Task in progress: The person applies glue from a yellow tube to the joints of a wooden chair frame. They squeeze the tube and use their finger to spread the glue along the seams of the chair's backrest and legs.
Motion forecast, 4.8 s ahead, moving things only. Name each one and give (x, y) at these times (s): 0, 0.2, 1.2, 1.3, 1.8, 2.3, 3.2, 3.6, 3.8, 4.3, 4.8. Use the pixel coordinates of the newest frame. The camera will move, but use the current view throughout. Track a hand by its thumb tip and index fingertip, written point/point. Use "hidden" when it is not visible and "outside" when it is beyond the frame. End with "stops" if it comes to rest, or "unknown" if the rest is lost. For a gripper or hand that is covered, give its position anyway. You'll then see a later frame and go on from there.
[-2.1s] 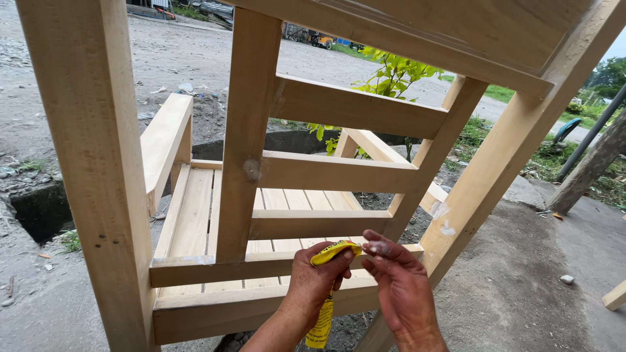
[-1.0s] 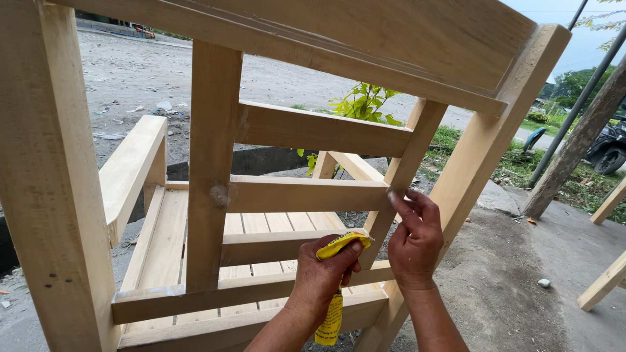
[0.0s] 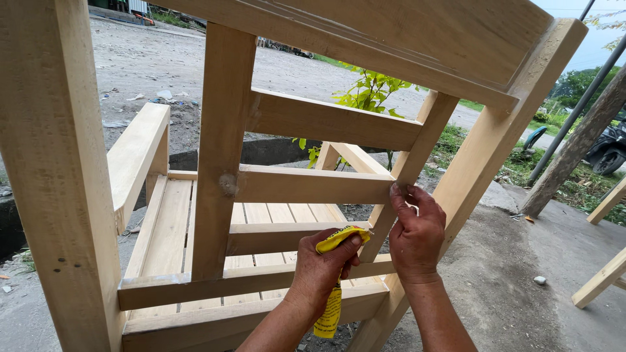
yellow glue tube: (335, 291) (334, 292) (328, 292) (328, 292) (328, 293) (327, 292) (327, 290) (326, 291) (327, 292) (327, 292) (322, 294)
left hand: (361, 238)/(363, 240) (360, 239)/(362, 242) (354, 237)/(357, 240) (354, 236)/(357, 239) (353, 239)/(356, 242) (352, 237)/(356, 238) (351, 234)/(354, 235) (350, 235)/(354, 237) (352, 238)/(355, 239) (351, 239)/(354, 239) (347, 240)/(350, 240)
right hand: (405, 210)/(391, 188) (406, 216)/(393, 193) (397, 223)/(389, 195) (395, 225)/(387, 197) (396, 225)/(384, 199) (395, 222)/(383, 201) (402, 224)/(384, 205) (398, 219)/(383, 203) (398, 224)/(385, 215) (371, 237)/(368, 227) (407, 220)/(397, 204)

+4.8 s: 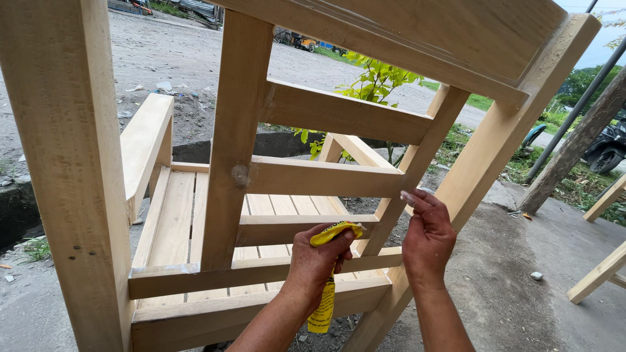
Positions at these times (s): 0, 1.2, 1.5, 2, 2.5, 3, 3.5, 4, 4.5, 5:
yellow glue tube: (328, 286) (339, 283) (359, 261) (384, 232) (380, 236) (376, 228) (376, 227) (373, 232) (369, 236) (370, 238)
left hand: (353, 233)/(356, 233) (365, 230)/(367, 232) (385, 208)/(387, 209) (408, 176)/(410, 180) (405, 179)/(408, 183) (401, 172)/(400, 176) (400, 173)/(399, 176) (395, 177)/(396, 180) (391, 182)/(392, 185) (391, 183)/(393, 185)
right hand: (412, 215)/(403, 198) (409, 217)/(390, 200) (427, 200)/(413, 178) (436, 158)/(430, 126) (431, 159)/(427, 130) (433, 162)/(424, 152) (416, 175)/(415, 163) (446, 155)/(428, 129) (442, 156)/(429, 130) (436, 160)/(422, 137)

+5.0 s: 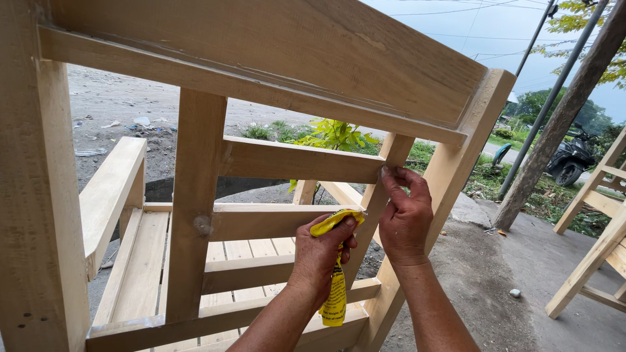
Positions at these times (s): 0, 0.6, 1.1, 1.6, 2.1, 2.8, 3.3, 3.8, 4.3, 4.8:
yellow glue tube: (337, 275) (333, 274) (332, 276) (328, 278) (331, 278) (330, 278) (326, 282) (298, 296) outside outside
left hand: (355, 220)/(357, 221) (350, 222)/(353, 223) (348, 222)/(351, 225) (343, 225)/(346, 226) (348, 224)/(350, 225) (347, 224)/(350, 225) (342, 226)/(346, 227) (314, 237)/(318, 240) (243, 287)/(247, 285) (179, 340)/(184, 333)
right hand: (396, 195)/(380, 175) (390, 200)/(376, 177) (388, 198)/(375, 175) (395, 201)/(378, 186) (394, 196)/(379, 178) (397, 190)/(387, 158) (387, 201)/(375, 174) (344, 239)/(338, 223) (280, 283)/(272, 274) (217, 329)/(207, 322)

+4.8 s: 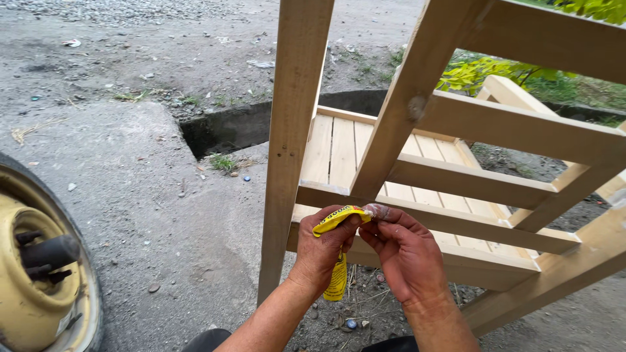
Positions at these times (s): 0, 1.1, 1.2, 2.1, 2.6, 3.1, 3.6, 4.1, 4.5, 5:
yellow glue tube: (340, 260) (294, 280) (292, 282) (291, 281) (290, 280) (290, 279) (294, 282) (295, 282) (294, 282) (290, 284)
left hand: (359, 218)/(362, 215) (303, 239)/(306, 238) (297, 241)/(301, 241) (294, 240)/(298, 240) (290, 240)/(294, 241) (291, 239)/(295, 240) (295, 237)/(297, 239) (296, 240)/(298, 241) (293, 240)/(294, 242) (289, 242)/(290, 246)
right hand: (386, 223)/(379, 214) (330, 233)/(325, 217) (323, 223)/(319, 202) (310, 214)/(309, 180) (301, 221)/(301, 188) (305, 223)/(305, 196) (319, 237)/(311, 224) (321, 241)/(311, 229) (318, 228)/(313, 208) (308, 230)/(300, 198)

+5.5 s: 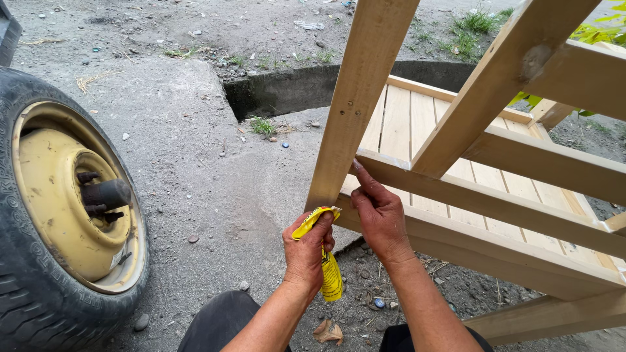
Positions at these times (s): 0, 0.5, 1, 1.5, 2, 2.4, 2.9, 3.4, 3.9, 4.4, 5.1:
right hand: (353, 193)/(354, 163) (351, 202)/(348, 174) (352, 199)/(352, 170) (344, 205)/(341, 178) (348, 201)/(345, 174) (358, 192)/(344, 177) (375, 175)/(357, 160) (366, 172)/(351, 146) (356, 194)/(352, 158) (351, 203)/(344, 179) (363, 214)/(356, 209)

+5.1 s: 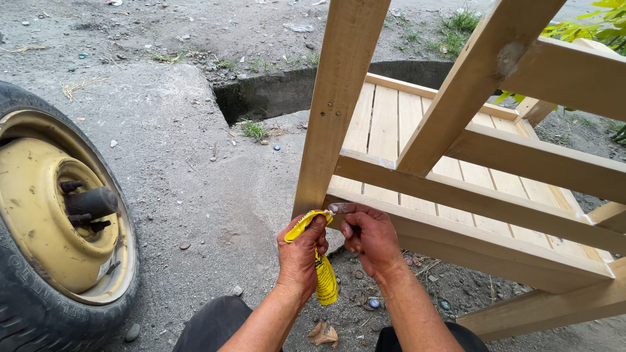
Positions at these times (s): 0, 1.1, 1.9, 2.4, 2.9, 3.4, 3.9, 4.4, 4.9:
yellow glue tube: (322, 260) (312, 261) (314, 264) (314, 264) (312, 269) (311, 269) (310, 271) stops
left hand: (323, 217)/(323, 218) (312, 216)/(313, 217) (314, 218)/(315, 222) (316, 217)/(315, 222) (317, 222)/(317, 225) (317, 223)/(316, 227) (314, 225)/(314, 229) (314, 226)/(313, 229) (309, 227)/(308, 229)
right hand: (351, 216)/(344, 212) (336, 215)/(339, 169) (336, 204)/(342, 162) (343, 211)/(338, 191) (344, 226)/(332, 221) (343, 228)/(332, 224) (336, 219)/(332, 197) (334, 218)/(329, 189) (330, 233)/(327, 187)

